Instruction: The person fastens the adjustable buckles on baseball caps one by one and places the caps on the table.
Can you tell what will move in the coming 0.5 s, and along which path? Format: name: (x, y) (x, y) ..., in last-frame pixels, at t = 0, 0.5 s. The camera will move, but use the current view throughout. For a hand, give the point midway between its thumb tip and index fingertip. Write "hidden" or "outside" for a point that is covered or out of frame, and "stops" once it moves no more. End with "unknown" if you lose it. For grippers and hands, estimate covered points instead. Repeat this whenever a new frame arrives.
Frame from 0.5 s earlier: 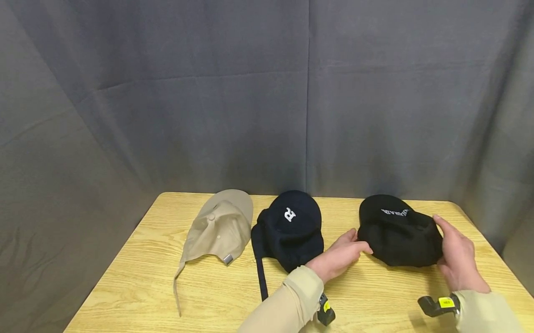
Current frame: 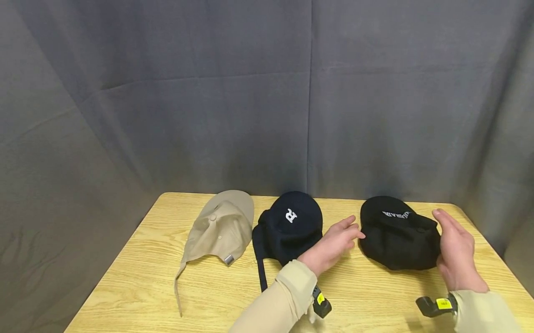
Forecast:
left hand: (356, 222) (348, 204)

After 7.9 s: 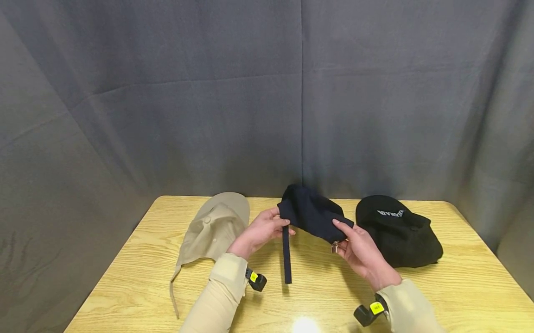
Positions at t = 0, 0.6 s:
navy cap with white R logo: (311, 214) (313, 199)
left hand: (291, 214) (282, 196)

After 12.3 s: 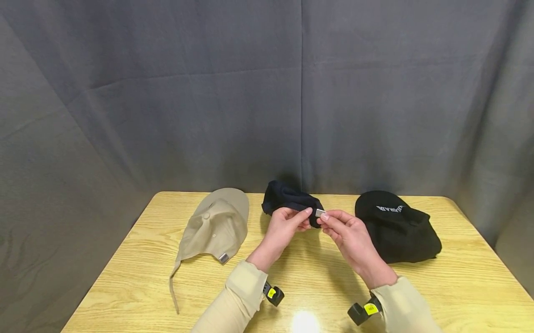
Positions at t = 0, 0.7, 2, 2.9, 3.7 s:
left hand: (309, 211) (307, 211) (310, 214) (312, 216) (302, 199)

